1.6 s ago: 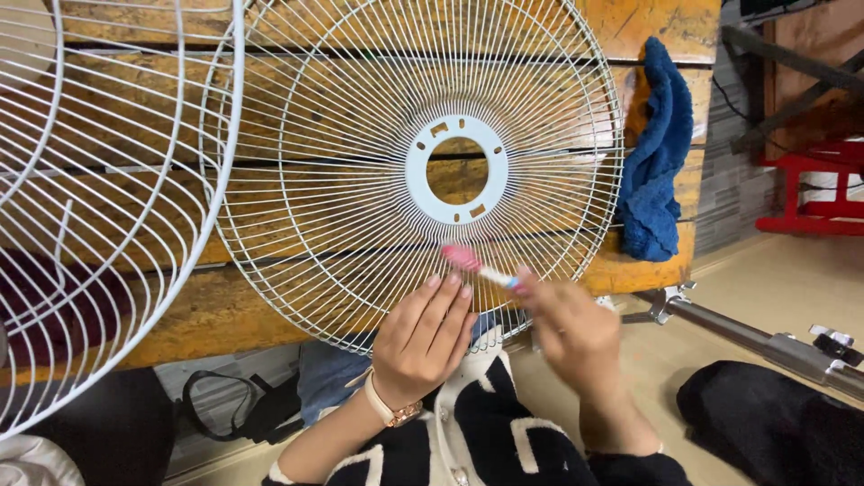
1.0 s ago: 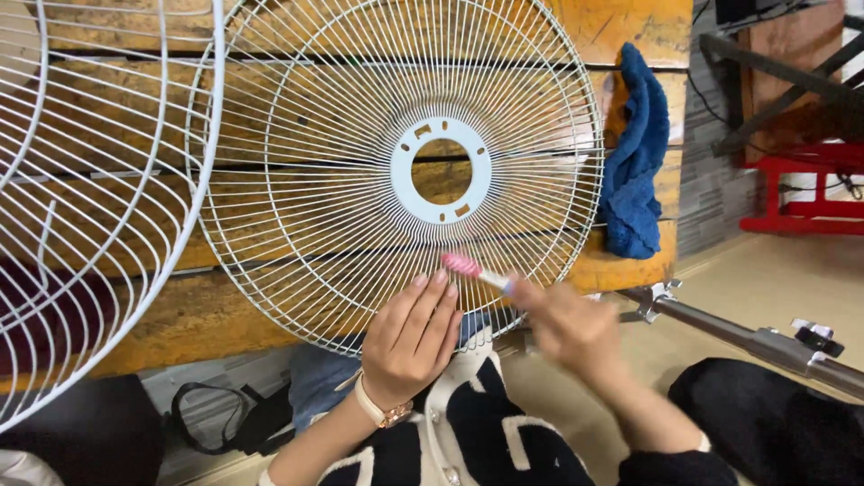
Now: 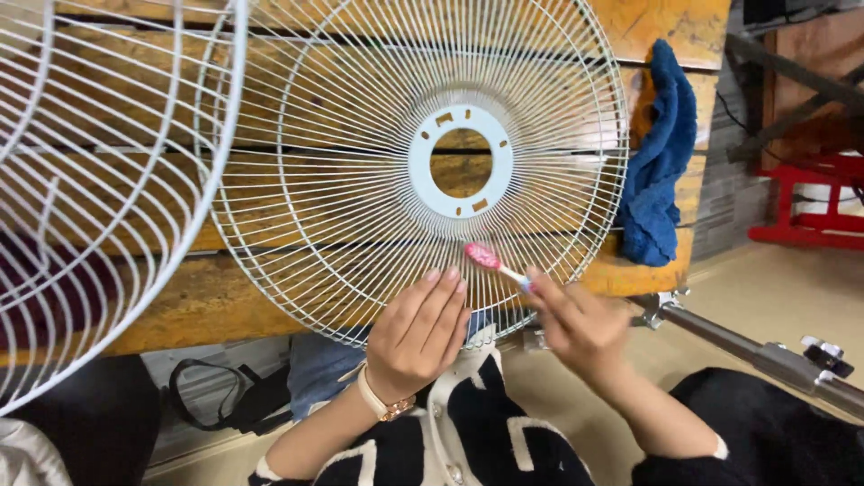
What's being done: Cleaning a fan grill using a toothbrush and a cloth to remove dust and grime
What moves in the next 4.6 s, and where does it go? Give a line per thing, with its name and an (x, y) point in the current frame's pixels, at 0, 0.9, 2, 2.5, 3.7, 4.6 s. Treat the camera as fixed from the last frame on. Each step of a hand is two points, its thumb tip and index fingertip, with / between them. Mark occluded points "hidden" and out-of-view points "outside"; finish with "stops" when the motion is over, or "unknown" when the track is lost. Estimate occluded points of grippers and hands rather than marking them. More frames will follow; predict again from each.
pink and blue toothbrush: (531, 286) (582, 234) (536, 276) (540, 264) (573, 250) (524, 297)
right hand: (553, 282)/(547, 272) (567, 255)/(573, 266) (568, 265)/(568, 270) (551, 268)/(559, 279) (556, 272)/(570, 276) (544, 289)/(545, 280)

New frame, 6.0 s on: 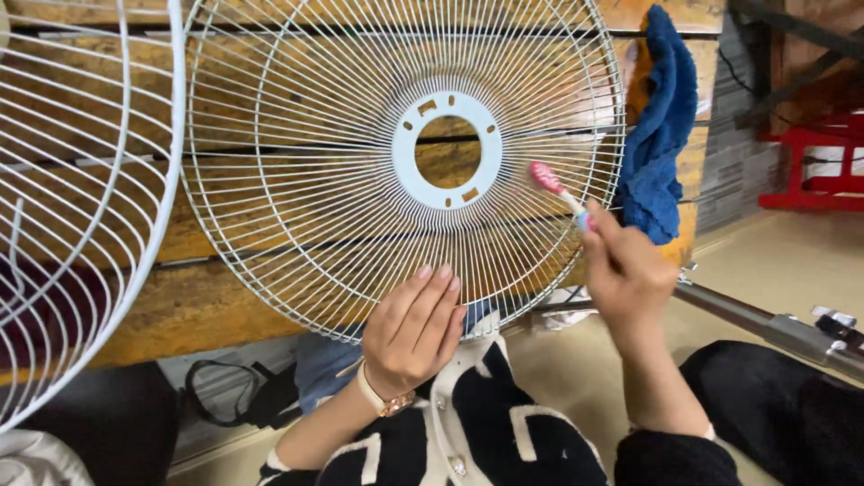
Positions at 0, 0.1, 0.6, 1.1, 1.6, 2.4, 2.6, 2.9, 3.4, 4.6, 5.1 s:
pink and blue toothbrush: (587, 221) (521, 280) (528, 266) (542, 251) (657, 218) (565, 282) (579, 268) (630, 261) (698, 249) (586, 207) (575, 238)
round wire fan grill with open white centre ring: (447, 151) (447, 151) (447, 151) (447, 151) (437, 152) (413, 164) (399, 169) stops
left hand: (466, 302)/(460, 279) (467, 301)/(460, 278) (463, 297)/(459, 277) (460, 301)/(457, 281) (480, 296)/(451, 248) (493, 287)/(447, 236) (494, 303)/(467, 254) (447, 308)/(422, 276) (425, 293)/(398, 262) (421, 297)/(392, 268) (422, 297)/(395, 268)
right hand: (571, 248)/(581, 249) (552, 274)/(565, 272) (559, 247)/(587, 251) (572, 244)/(572, 240) (633, 226)/(648, 201) (549, 282)/(565, 260) (561, 274)/(566, 264) (610, 309)/(597, 291) (742, 370)/(689, 319) (624, 195)/(633, 230) (608, 236)/(605, 264)

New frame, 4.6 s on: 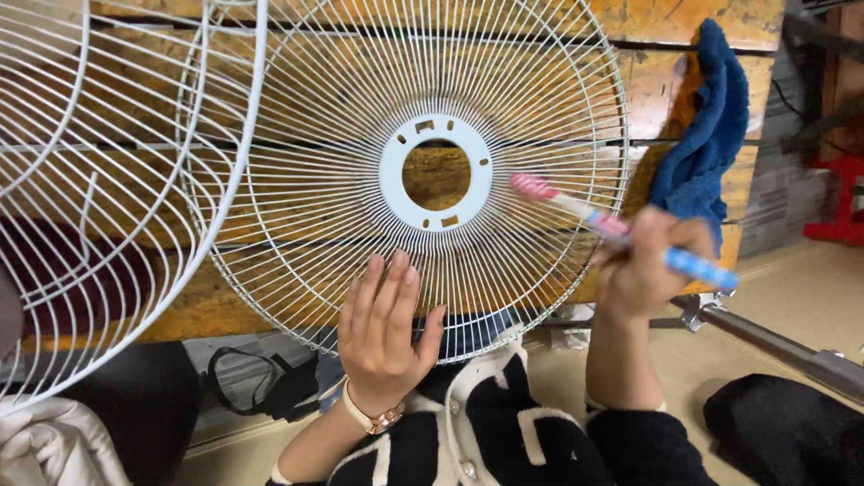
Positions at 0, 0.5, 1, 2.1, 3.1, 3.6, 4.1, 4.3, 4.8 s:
pink and blue toothbrush: (612, 227) (597, 257) (554, 299) (531, 319) (523, 317) (531, 285) (546, 258) (596, 200) (607, 207)
left hand: (438, 302)/(413, 270) (440, 302)/(416, 271) (440, 301)/(417, 268) (442, 302)/(432, 263) (438, 305)/(426, 265) stops
right hand: (652, 218)/(658, 255) (631, 258)/(627, 286) (581, 297)/(586, 317) (623, 330)/(614, 344) (580, 259)/(598, 290) (613, 248)/(622, 273) (583, 247)/(585, 261) (612, 202)/(623, 230) (635, 196)/(656, 217)

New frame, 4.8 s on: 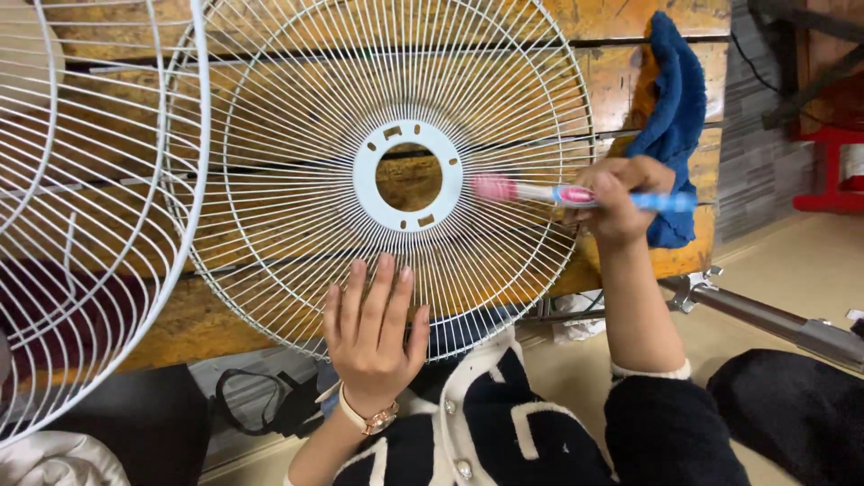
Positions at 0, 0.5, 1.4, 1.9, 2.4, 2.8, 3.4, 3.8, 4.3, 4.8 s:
pink and blue toothbrush: (578, 197) (543, 188) (466, 123) (456, 131) (450, 154) (452, 221) (473, 289) (590, 239) (539, 295) (562, 270)
left hand: (425, 302)/(407, 269) (426, 297)/(396, 267) (423, 294)/(389, 257) (418, 295)/(369, 269) (415, 299)/(344, 291) (414, 297)/(345, 289) (424, 302)/(367, 276) (408, 304)/(391, 262) (410, 306)/(396, 266) (429, 310)/(426, 267)
right hand: (602, 184)/(625, 202) (561, 186)/(572, 188) (474, 147)/(489, 169) (481, 140)/(497, 160) (469, 156)/(486, 173) (465, 198)/(498, 213) (497, 310)/(499, 288) (600, 276)/(598, 297) (559, 324)/(554, 333) (589, 299)/(586, 314)

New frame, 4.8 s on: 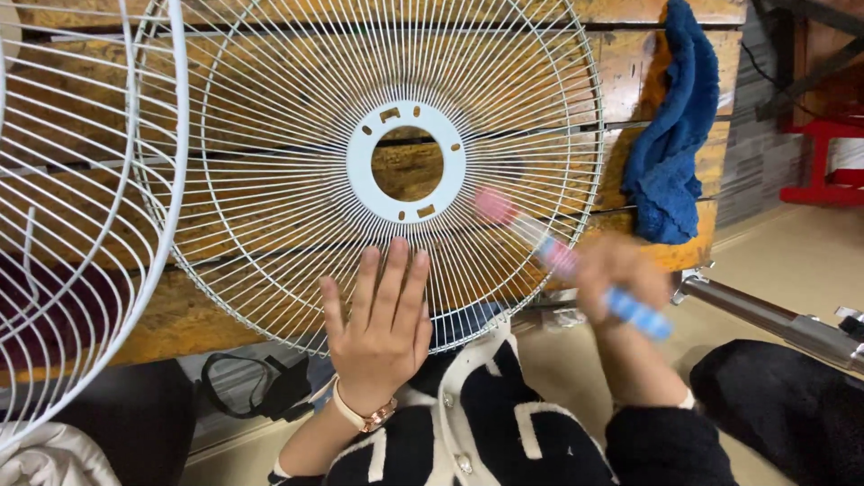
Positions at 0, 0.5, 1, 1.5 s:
pink and blue toothbrush: (564, 261) (564, 243) (568, 241) (663, 147)
left hand: (424, 299)/(423, 255) (474, 307)/(378, 252) (472, 304)/(378, 254) (472, 305)/(386, 256)
right hand: (591, 292)/(587, 307) (579, 263)/(601, 292) (579, 279)/(590, 286) (695, 142)/(684, 128)

